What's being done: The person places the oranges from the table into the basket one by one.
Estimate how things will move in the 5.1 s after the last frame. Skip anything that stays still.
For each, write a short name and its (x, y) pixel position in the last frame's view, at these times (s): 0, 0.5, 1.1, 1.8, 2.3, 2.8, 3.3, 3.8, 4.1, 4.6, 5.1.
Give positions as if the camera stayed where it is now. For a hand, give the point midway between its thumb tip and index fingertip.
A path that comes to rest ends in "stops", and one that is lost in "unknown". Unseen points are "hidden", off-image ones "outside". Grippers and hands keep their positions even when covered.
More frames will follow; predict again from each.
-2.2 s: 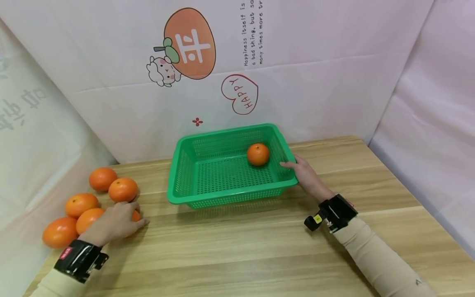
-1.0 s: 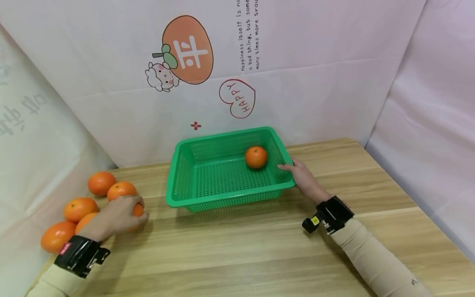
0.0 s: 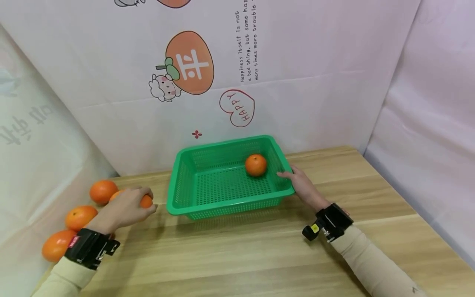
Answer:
orange: (140, 204) (141, 194) (152, 186) (163, 181) (177, 180) (184, 178) (193, 178) (200, 174) (204, 172) (211, 173) (220, 174)
left hand: (159, 203) (158, 193) (168, 185) (179, 182) (193, 183) (201, 182) (209, 182) (217, 178) (220, 177) (227, 178) (237, 179)

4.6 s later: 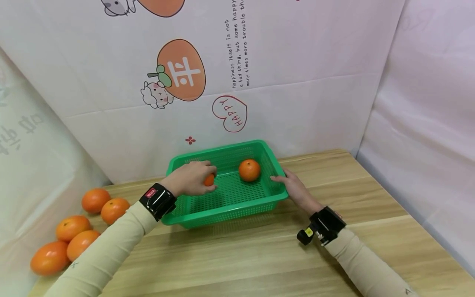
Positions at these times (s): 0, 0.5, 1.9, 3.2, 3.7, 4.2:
orange: (204, 178) (214, 179) (251, 180) (259, 183) stops
left hand: (220, 183) (230, 184) (266, 184) (272, 190) stops

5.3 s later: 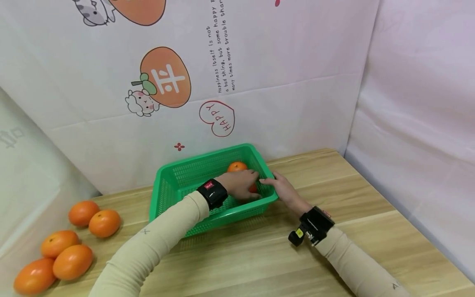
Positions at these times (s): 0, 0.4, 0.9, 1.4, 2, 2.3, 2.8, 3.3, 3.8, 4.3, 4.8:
left hand: (265, 188) (266, 185) (261, 179) (249, 172) (221, 163) (202, 161) (167, 165) (149, 180) (136, 195) (126, 208) (127, 213)

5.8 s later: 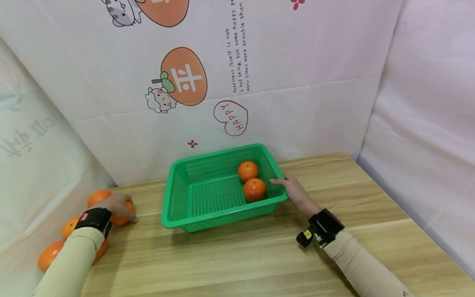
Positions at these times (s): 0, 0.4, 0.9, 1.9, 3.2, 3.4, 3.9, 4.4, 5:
orange: (121, 212) (121, 212) (120, 211) (126, 202) (144, 179) (149, 174) (167, 169) (184, 170) (198, 174)
left hand: (139, 211) (139, 210) (136, 208) (142, 205) (160, 185) (165, 180) (182, 176) (199, 178) (210, 181)

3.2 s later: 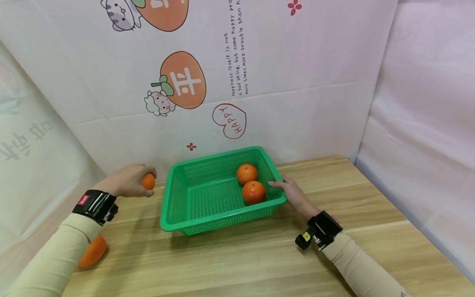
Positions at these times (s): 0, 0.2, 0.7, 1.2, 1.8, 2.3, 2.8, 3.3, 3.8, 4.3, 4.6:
orange: (143, 181) (148, 176) (166, 171) (183, 173) (195, 176) (203, 177) (209, 179) (213, 179) (217, 181) (222, 180) (226, 179)
left hand: (159, 187) (164, 183) (180, 178) (198, 181) (208, 183) (217, 184) (221, 185) (225, 185) (230, 185) (236, 181) (240, 180)

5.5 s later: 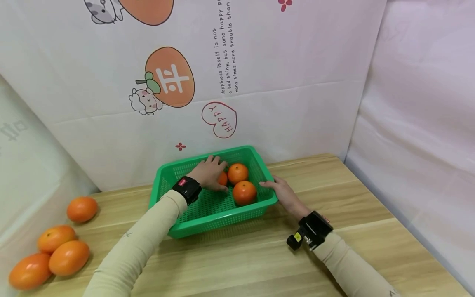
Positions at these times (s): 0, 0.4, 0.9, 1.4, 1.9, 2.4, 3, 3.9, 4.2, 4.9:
left hand: (233, 178) (229, 177) (222, 170) (204, 166) (183, 172) (166, 178) (138, 199) (79, 230) (79, 237) (99, 249)

